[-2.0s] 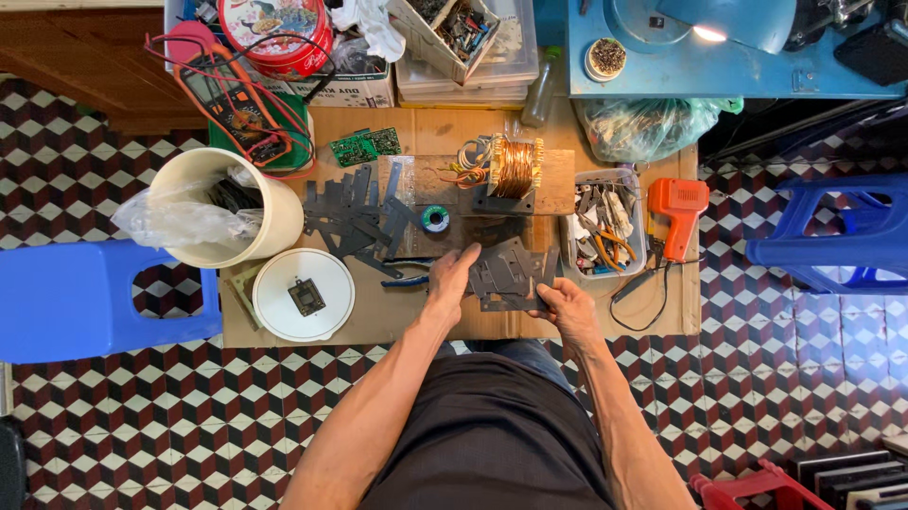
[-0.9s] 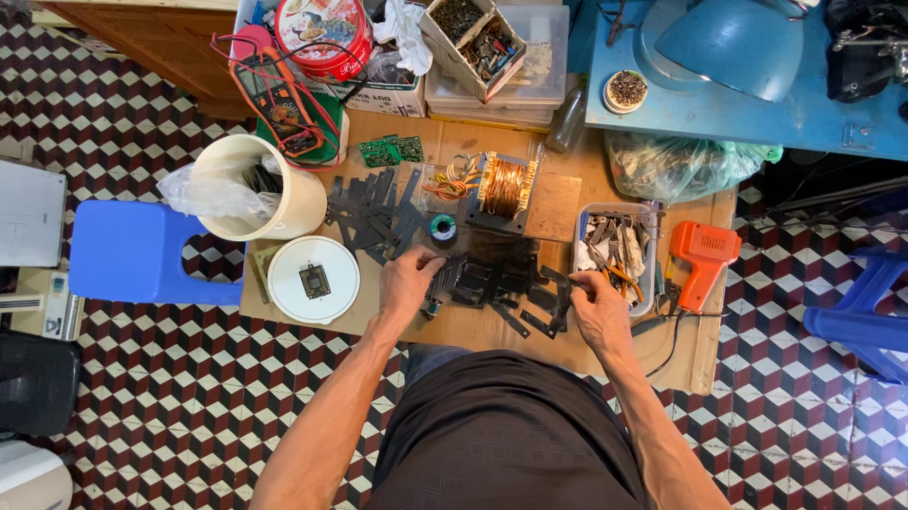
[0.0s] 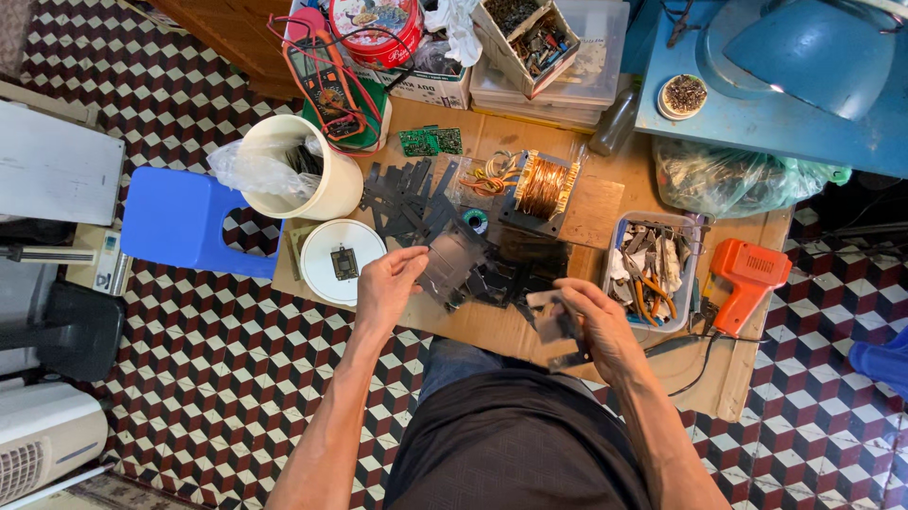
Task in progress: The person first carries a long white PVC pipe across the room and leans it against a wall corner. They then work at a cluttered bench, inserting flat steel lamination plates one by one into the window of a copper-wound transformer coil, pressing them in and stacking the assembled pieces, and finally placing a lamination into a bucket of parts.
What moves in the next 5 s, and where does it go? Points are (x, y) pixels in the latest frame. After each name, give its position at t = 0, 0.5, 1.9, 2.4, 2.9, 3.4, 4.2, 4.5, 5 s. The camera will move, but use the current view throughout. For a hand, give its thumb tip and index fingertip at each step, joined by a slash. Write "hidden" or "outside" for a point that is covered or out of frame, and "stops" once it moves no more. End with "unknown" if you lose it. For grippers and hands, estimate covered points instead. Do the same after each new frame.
E-shaped steel lamination plate: (454, 262) (509, 290) (507, 181) (522, 184) stops
E-shaped steel lamination plate: (558, 323) (567, 277) (590, 210) (588, 212) (589, 215) (587, 212) (585, 212) (583, 207) (575, 207)
left hand: (424, 259)/(427, 250) (474, 289)/(474, 268) (482, 191)/(484, 189) (510, 202)/(501, 207) (502, 205)/(496, 205) (490, 197)/(496, 198) (501, 214)/(498, 205) (504, 215)/(500, 206) (494, 213)/(498, 214)
right hand: (567, 292)/(557, 284) (600, 268)/(596, 285) (623, 199)/(616, 197) (620, 201)/(614, 203) (614, 207)/(607, 209) (613, 207)/(604, 209) (608, 203)/(598, 209) (604, 196)/(597, 202) (590, 215)/(577, 205)

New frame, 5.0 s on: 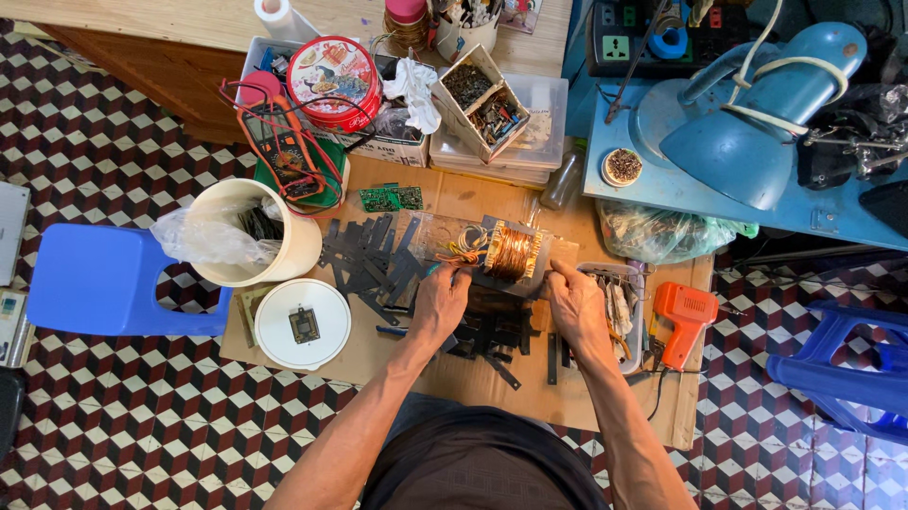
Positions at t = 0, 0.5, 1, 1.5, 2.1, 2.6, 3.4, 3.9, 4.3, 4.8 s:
E-shaped steel lamination plate: hidden hidden (522, 384) (392, 363) (394, 302) (466, 254) (470, 254) stops
E-shaped steel lamination plate: hidden hidden (562, 387) (434, 374) (466, 339) (540, 357) (548, 277) (541, 277) stops
left hand: (464, 270)/(467, 271) (460, 286)/(461, 282) (535, 382)/(535, 365) (375, 349)/(384, 350) (379, 315)/(386, 311) (447, 263)/(455, 259) (452, 264)/(455, 260) (457, 271)/(458, 261) (449, 267)/(457, 256) (456, 272)/(459, 260)
right hand: (555, 273)/(541, 263) (566, 280)/(556, 266) (573, 310)/(548, 305) (448, 353)/(450, 366) (446, 347)/(464, 339) (555, 374)/(556, 363) (561, 295)/(569, 274) (551, 293)/(556, 273) (541, 295)/(547, 276) (538, 294)/(549, 275)

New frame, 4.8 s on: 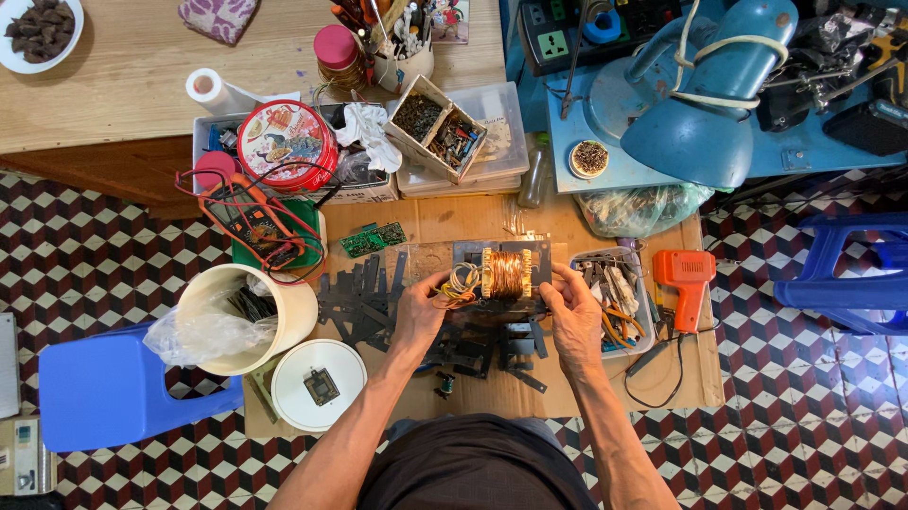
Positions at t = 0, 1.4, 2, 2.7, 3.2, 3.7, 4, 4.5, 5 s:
E-shaped steel lamination plate: (538, 269) (543, 275) (540, 276) (540, 280) (520, 293) hidden hidden hidden hidden
E-shaped steel lamination plate: hidden hidden hidden hidden hidden hidden (465, 364) (466, 358) (415, 333)
E-shaped steel lamination plate: hidden hidden hidden hidden hidden (520, 355) (513, 356) (539, 354) (578, 346)
left hand: (458, 287)/(458, 273) (470, 295)/(463, 298) (502, 326)/(477, 292) (497, 321)/(472, 302) (491, 338)/(477, 308) (428, 358)/(428, 338) (470, 389)/(475, 352) (470, 368)/(469, 355) (395, 355)/(395, 342)
right hand: (544, 287)/(548, 265) (565, 283)/(566, 268) (560, 288)/(560, 273) (556, 289)/(553, 274) (524, 305)/(534, 280) (557, 356)/(556, 345) (497, 376)/(529, 359) (545, 370)/(547, 360) (589, 361)/(585, 351)

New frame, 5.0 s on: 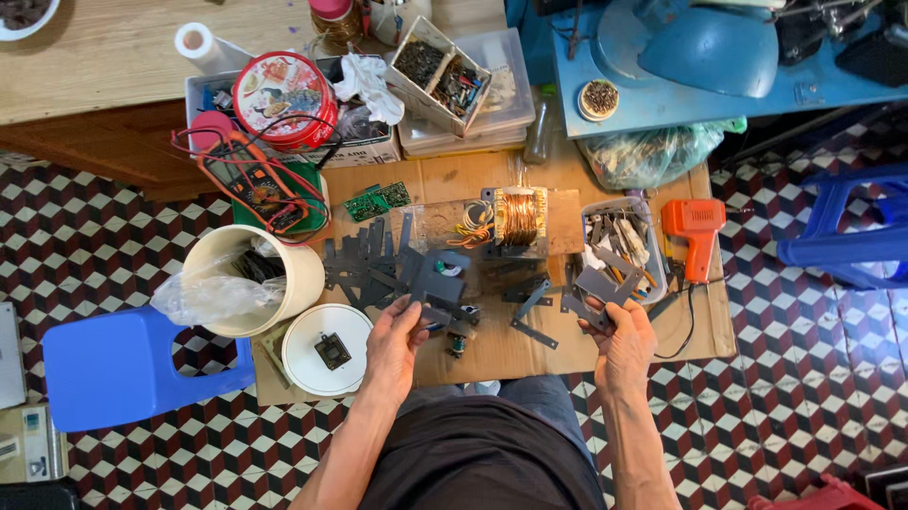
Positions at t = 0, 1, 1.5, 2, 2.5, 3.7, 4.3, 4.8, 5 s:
E-shaped steel lamination plate: (436, 285) (468, 213) (468, 209) (474, 210) (484, 211) hidden hidden hidden hidden
E-shaped steel lamination plate: (603, 288) (556, 212) (553, 214) (549, 213) (543, 214) (527, 215) hidden hidden hidden
left hand: (418, 305)/(416, 295) (456, 243)/(448, 232) (452, 241)/(448, 229) (460, 238)/(456, 233) (498, 255)/(474, 238) (482, 259)/(468, 245) (460, 235)/(466, 240) (471, 224)/(475, 219) (475, 226)/(476, 216)
right hand: (614, 303)/(609, 294) (568, 222)/(560, 217) (568, 221)/(559, 221) (561, 221)/(551, 218) (557, 221)/(548, 225) (531, 245)/(535, 208) (537, 213)/(524, 214) (531, 215)/(524, 216) (531, 218)/(522, 217)

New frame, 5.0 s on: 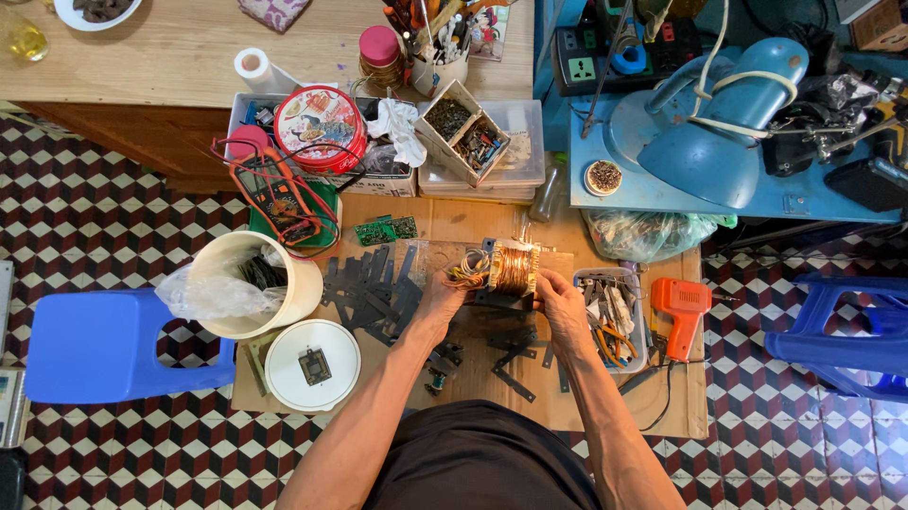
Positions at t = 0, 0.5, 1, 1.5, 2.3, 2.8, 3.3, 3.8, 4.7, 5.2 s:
E-shaped steel lamination plate: hidden hidden hidden hidden hidden hidden (404, 345) (428, 343) (489, 414) (479, 404)
left hand: (481, 275)/(483, 265) (481, 282)/(482, 267) (483, 284)/(483, 271) (472, 295)/(472, 294) (386, 326)/(385, 321) (396, 330)/(377, 324) (373, 330)/(377, 324) (373, 326)/(379, 326) (373, 323)/(376, 289) (360, 278)/(355, 267)
right hand: (534, 277)/(526, 274) (524, 275)/(527, 283) (524, 276)/(526, 282) (538, 297)/(534, 280) (549, 390)/(559, 370) (482, 401)/(483, 386) (453, 360)/(454, 351) (428, 349)/(426, 348) (504, 397)/(492, 405) (494, 387)/(483, 397)

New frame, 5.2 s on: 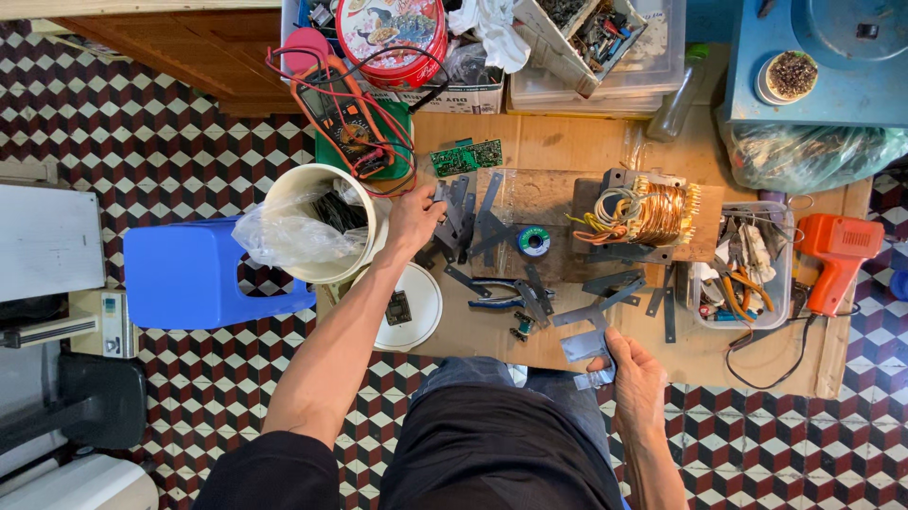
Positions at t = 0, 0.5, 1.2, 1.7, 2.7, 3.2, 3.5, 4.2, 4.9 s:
E-shaped steel lamination plate: (586, 347) (578, 338) (558, 321) (537, 322) (715, 269) (686, 213) (674, 213) (653, 216) (646, 221)
E-shaped steel lamination plate: (451, 213) (442, 214) (443, 234) (524, 291) (584, 191) (575, 190) (573, 196) (569, 201) (566, 202)
left hand: (446, 204)/(439, 192) (440, 206)/(436, 183) (452, 186)/(454, 173) (523, 249)/(527, 235) (564, 196)/(575, 199) (554, 203)/(559, 196) (558, 213)/(559, 200) (555, 220)/(559, 206) (548, 227)/(558, 203)
right hand: (613, 333)/(597, 343) (605, 328)/(591, 338) (579, 324)/(572, 302) (563, 328)/(548, 335) (737, 292)/(765, 255) (711, 239)/(717, 202) (705, 236)/(705, 202) (675, 240)/(678, 209) (667, 246)/(673, 215)

